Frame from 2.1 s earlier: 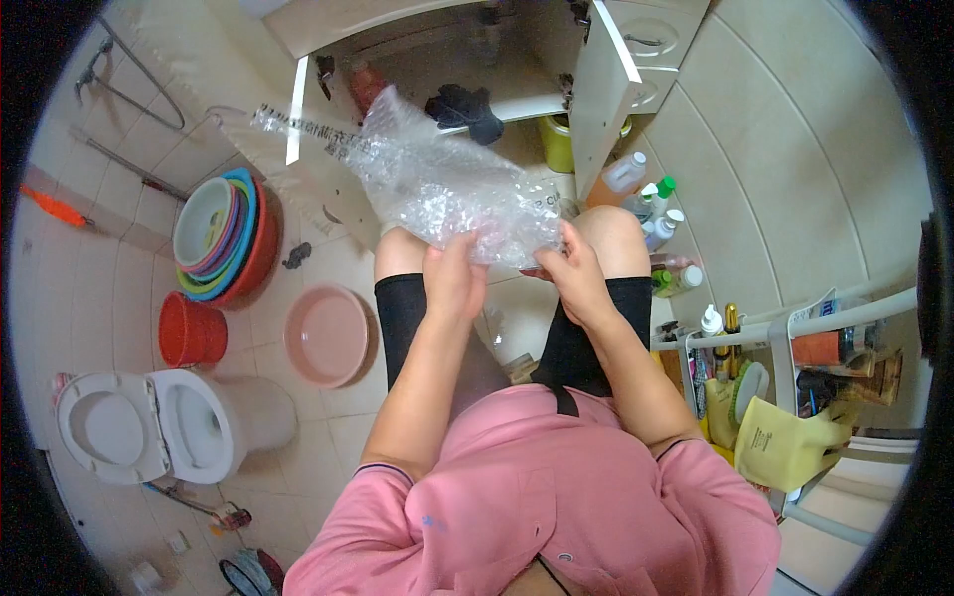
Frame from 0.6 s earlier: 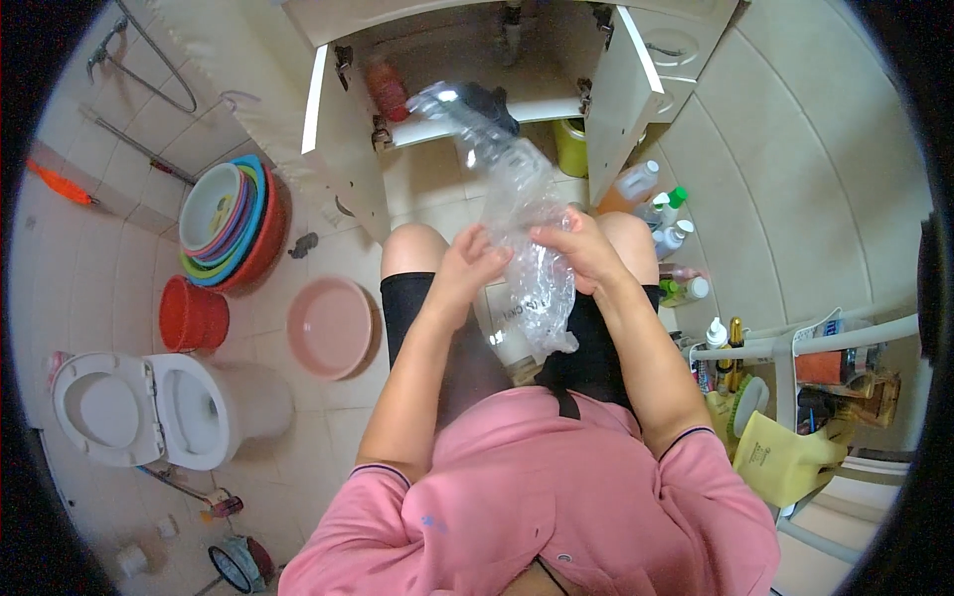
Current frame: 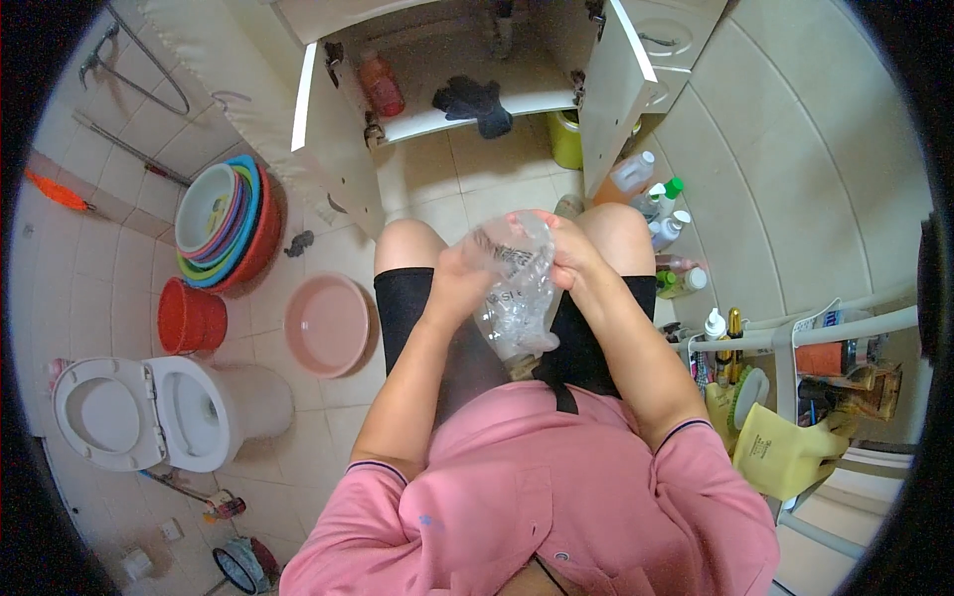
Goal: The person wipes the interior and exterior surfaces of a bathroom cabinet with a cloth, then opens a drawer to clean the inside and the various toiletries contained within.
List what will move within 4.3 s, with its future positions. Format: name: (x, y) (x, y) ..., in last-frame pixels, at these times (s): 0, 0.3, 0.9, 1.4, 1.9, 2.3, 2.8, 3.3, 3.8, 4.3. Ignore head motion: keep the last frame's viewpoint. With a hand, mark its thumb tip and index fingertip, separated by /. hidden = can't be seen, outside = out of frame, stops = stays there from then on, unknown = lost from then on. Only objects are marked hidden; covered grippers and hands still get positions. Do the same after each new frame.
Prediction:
clear bubble wrap with printed tape: (517, 283) (493, 261) (522, 262) (496, 243) (514, 266) (528, 259) (521, 258) (541, 271) (543, 248) (565, 261)
left hand: (502, 266)/(507, 236) (467, 225)/(454, 193) (512, 277)/(507, 231) (494, 260)/(490, 237) (518, 304)/(518, 235) (534, 297)/(525, 244) (503, 248)/(505, 226) (526, 290)/(545, 257) (528, 306)/(539, 246) (545, 306)/(549, 241)
right hand: (514, 224)/(506, 212) (511, 271)/(496, 245) (518, 229)/(501, 229) (509, 257)/(510, 243) (512, 249)/(506, 242) (526, 245)/(518, 225) (523, 263)/(528, 239) (537, 235)/(536, 237) (536, 270)/(543, 227) (556, 258)/(564, 250)

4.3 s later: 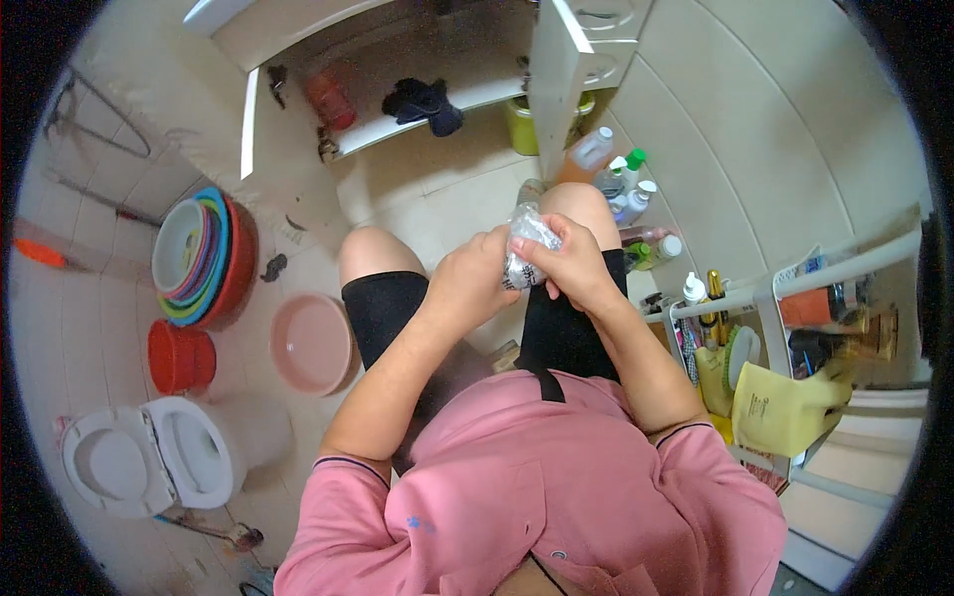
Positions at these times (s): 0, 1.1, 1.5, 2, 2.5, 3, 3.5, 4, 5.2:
clear bubble wrap with printed tape: (526, 246) (779, 388) hidden hidden hidden hidden hidden hidden hidden
dark blue cloth: (423, 106) (423, 106) (423, 106) (423, 106) (423, 106) (410, 105) (385, 144) (372, 148) (335, 142)
white embossed cabinet door with label: (291, 161) (291, 161) (291, 161) (291, 161) (291, 161) (269, 211) (261, 206) (261, 192) (295, 181)
left hand: (513, 294)/(507, 229) (668, 367)/(710, 277) (676, 350)/(700, 320) (617, 290)/(630, 259) (352, 254)/(343, 225) (310, 285)/(291, 280) (301, 276)/(296, 268) (301, 232)/(363, 231) (299, 248)/(297, 236)
right hand: (516, 244)/(525, 236) (756, 419)/(806, 400) unknown

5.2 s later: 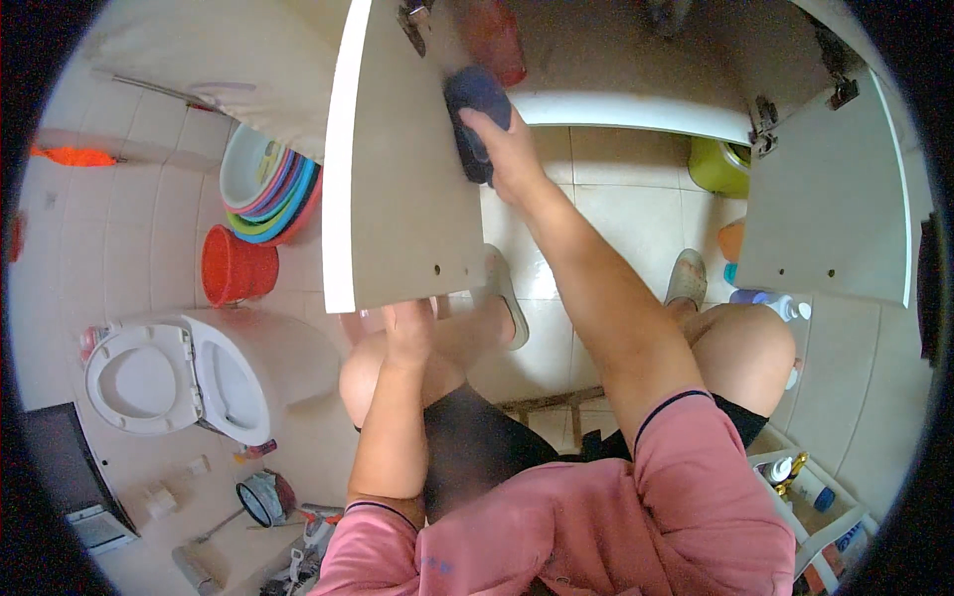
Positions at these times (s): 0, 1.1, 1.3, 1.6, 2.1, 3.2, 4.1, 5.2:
dark blue cloth: (475, 116) (390, 136) (450, 118) (384, 201) (401, 212) (464, 239) (420, 188) (574, 307)
white embossed cabinet door with label: (405, 179) (347, 209) (369, 196) (364, 159) (363, 147) (377, 164) (382, 142) (483, 119)
left hand: (395, 280)/(393, 247) (329, 321)/(354, 279) (352, 312)/(363, 276) (371, 293)/(378, 262) (365, 270)/(389, 243) (367, 272)/(377, 244) (407, 271)/(406, 252) (528, 219)/(536, 205)
right hand: (459, 124)/(461, 111) (384, 166)/(388, 129) (439, 114)/(445, 111) (367, 296)/(376, 233) (394, 264)/(397, 227) (451, 248)/(455, 230) (395, 168)/(406, 139) (575, 278)/(568, 277)

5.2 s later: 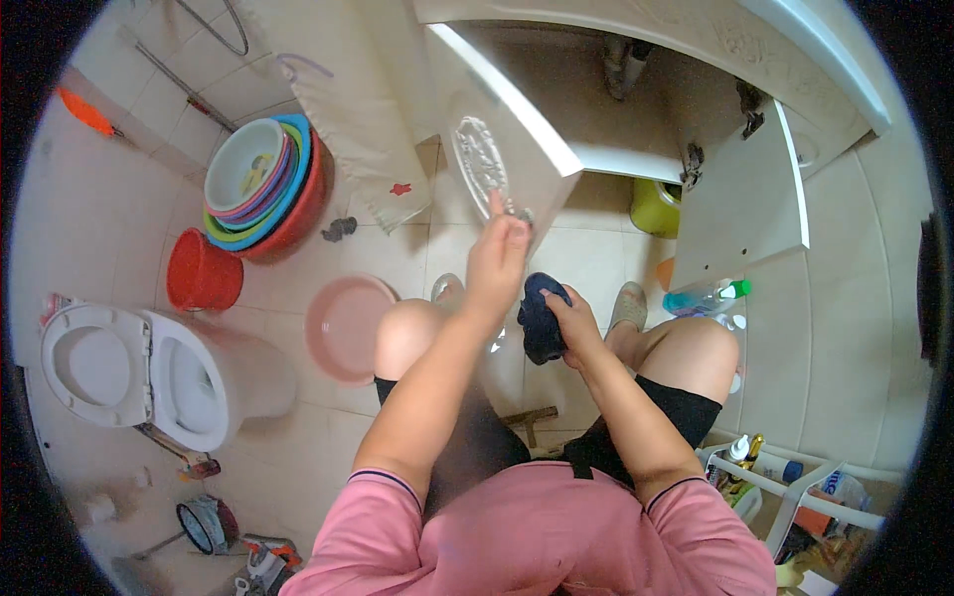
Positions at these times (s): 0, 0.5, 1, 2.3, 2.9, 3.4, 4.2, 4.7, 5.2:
dark blue cloth: (543, 316) (569, 311) (580, 260) (576, 245) (574, 236) (602, 320) (656, 207) (609, 207) (600, 218)
white embossed cabinet door with label: (492, 149) (526, 123) (528, 111) stops
left hand: (516, 227)/(520, 222) (588, 216)/(584, 170) (605, 201)/(592, 143) (589, 163)/(582, 148) (595, 149)/(590, 141) (560, 156)/(560, 146) (555, 185)/(553, 189) (564, 216)/(562, 211) (591, 218)/(586, 204)
right hand: (544, 291)/(537, 293) (580, 275)/(573, 276) (578, 200)/(586, 187) (566, 203)/(557, 204) (573, 195)/(565, 192) (598, 294)/(588, 294) (681, 204)/(670, 198) (655, 195)/(641, 190) (631, 195)/(610, 194)

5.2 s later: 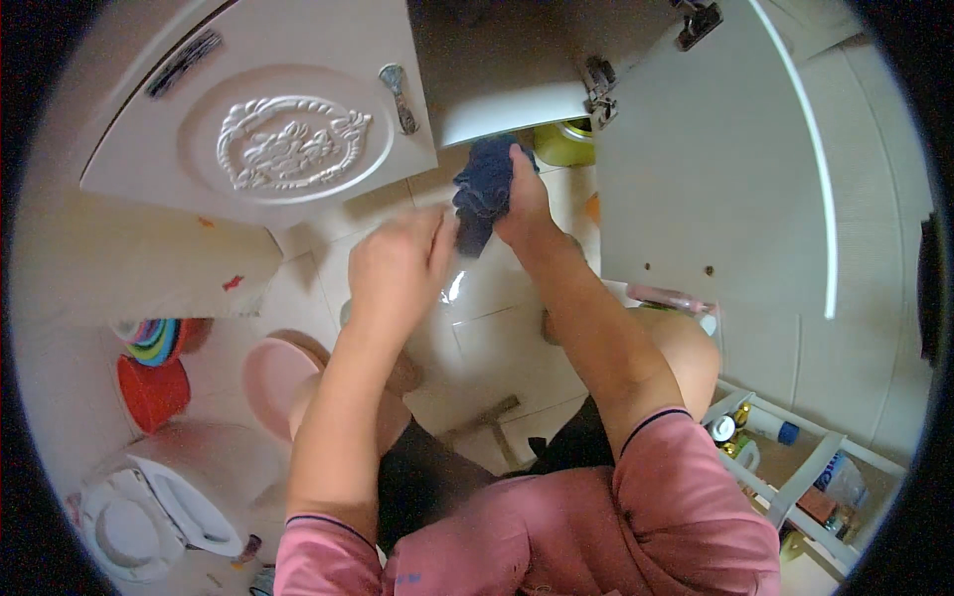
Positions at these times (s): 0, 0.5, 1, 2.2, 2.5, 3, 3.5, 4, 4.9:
dark blue cloth: (484, 188) (524, 230) (568, 91) (521, 236) (508, 320) (535, 340) (532, 385) (539, 362) (519, 357)
left hand: (456, 226)/(443, 206) (533, 223)/(518, 181) (561, 109)/(554, 84) (512, 236)/(506, 182) (497, 272)/(494, 241) (477, 310)/(491, 292) (463, 383)/(461, 356) (482, 396)/(474, 363) (397, 353)/(392, 332)
right hand: (519, 143)/(490, 151) (548, 184)/(513, 190) (490, 305)/(477, 296) (542, 256)/(530, 247) (537, 313)/(508, 338) (585, 354)/(576, 347) (603, 332)/(600, 336) (589, 277)/(571, 266) (606, 295)/(591, 284)

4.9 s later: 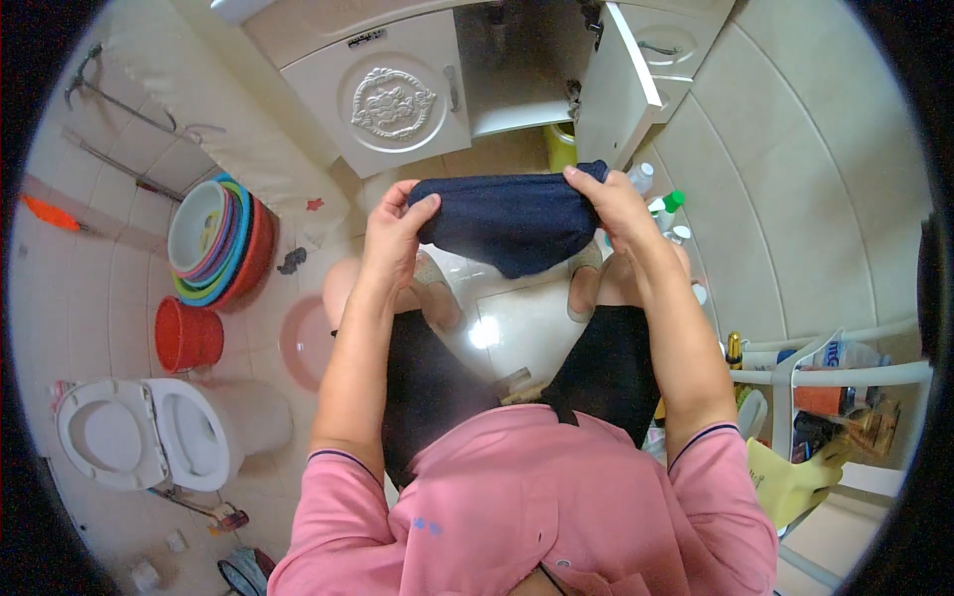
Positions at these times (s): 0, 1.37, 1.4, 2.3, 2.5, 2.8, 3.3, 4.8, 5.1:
dark blue cloth: (510, 221) (528, 262) (523, 261) (640, 171) (644, 162) (626, 201) (569, 192) (463, 179) (466, 152)
white embossed cabinet door: (616, 97) (616, 97) (616, 97) (617, 87) (615, 91) (620, 101) (615, 92) (537, 70) (536, 67)
left hand: (434, 196)/(432, 189) (519, 288)/(513, 277) (513, 272)/(507, 261) (610, 176)/(620, 119) (607, 187)/(619, 126) (612, 194)/(609, 139) (580, 182)/(566, 167) (466, 166)/(446, 137) (472, 143)/(446, 105)
right hand: (561, 178)/(559, 187) (533, 226)/(540, 205) (533, 231)/(552, 203) (632, 159)/(654, 139) (646, 143)/(666, 128) (626, 181)/(638, 169) (662, 185)/(658, 179) (503, 110)/(523, 91) (496, 123)/(530, 94)

